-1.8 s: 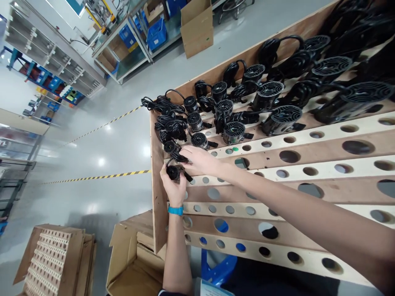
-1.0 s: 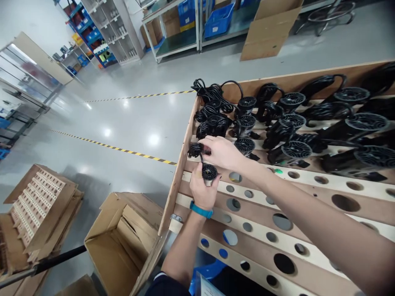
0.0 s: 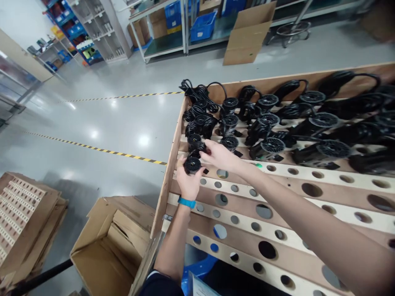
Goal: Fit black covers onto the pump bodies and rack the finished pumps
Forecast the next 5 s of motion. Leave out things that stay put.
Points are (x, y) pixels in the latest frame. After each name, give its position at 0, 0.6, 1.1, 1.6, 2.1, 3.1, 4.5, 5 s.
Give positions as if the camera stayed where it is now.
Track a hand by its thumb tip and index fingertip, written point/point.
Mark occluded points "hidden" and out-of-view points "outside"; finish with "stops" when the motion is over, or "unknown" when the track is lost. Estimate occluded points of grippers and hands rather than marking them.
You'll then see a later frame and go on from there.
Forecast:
black pump with coiled cable: (192, 165) (166, 160) (163, 159) (162, 160) (162, 160) (162, 160) (170, 150) hidden
left hand: (204, 167)/(184, 155) (198, 166)/(183, 151) (198, 165)/(184, 150) (194, 142)/(189, 134) (192, 144)/(185, 141) (191, 138)/(188, 139) (197, 160)/(192, 150) unknown
right hand: (200, 152)/(202, 152) (203, 143)/(198, 141) (199, 144)/(196, 142) (203, 144)/(195, 138) (188, 172)/(191, 152) (190, 172)/(193, 158) (277, 232)/(258, 224) outside

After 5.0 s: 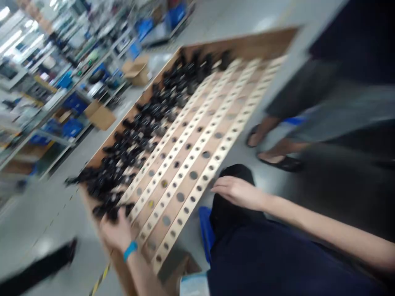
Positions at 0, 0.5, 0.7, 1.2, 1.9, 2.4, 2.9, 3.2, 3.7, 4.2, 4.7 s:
black pump with coiled cable: hidden hidden hidden hidden hidden hidden (272, 218) (213, 208) (174, 204) (145, 213) (139, 205)
right hand: (218, 191)/(209, 194) outside unknown

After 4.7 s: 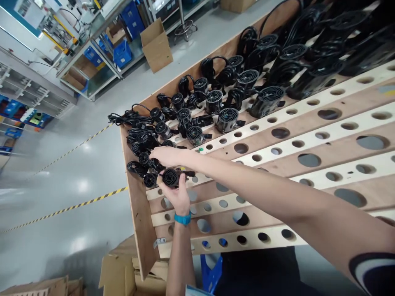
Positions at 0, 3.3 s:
black pump with coiled cable: (171, 178) (174, 165)

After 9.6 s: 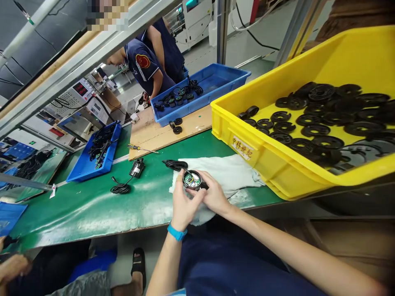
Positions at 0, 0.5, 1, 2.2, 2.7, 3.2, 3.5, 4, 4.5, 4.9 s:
black pump with coiled cable: (193, 180) (179, 183) (177, 187) (180, 185) (178, 184) (179, 183) (180, 184) (181, 182) (186, 181) (188, 183)
round black pump cover: (178, 130) (178, 130) (178, 130) (178, 130) (178, 130) (178, 130) (177, 134) (162, 181) (174, 190) (175, 192)
left hand: (201, 189)/(184, 169) (189, 196)/(182, 172) (188, 195)/(178, 174) (186, 193)/(177, 174) (165, 146)/(168, 146) (178, 137)/(185, 131) (178, 138)/(177, 130) (169, 184)/(162, 172) (189, 193)/(171, 181) (185, 188)/(173, 182)
right hand: (187, 187)/(190, 172) (192, 169)/(177, 161) (180, 173)/(179, 175) unknown

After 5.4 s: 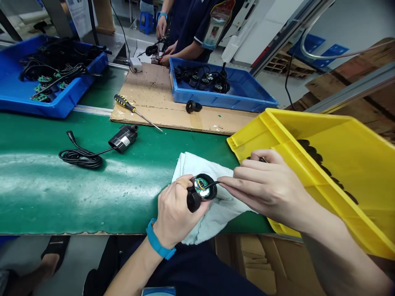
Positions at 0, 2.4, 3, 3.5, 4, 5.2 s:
black pump with coiled cable: (204, 187) (208, 189) (220, 192) (220, 192) (216, 191) (205, 190)
round black pump cover: (193, 200) (225, 190) (225, 191) (244, 195) (239, 192) (223, 189)
left hand: (208, 196)/(195, 185) (208, 186)/(211, 170) (214, 192)/(220, 174) (214, 189)/(215, 176) (210, 182)/(209, 170) (199, 169)/(188, 164)

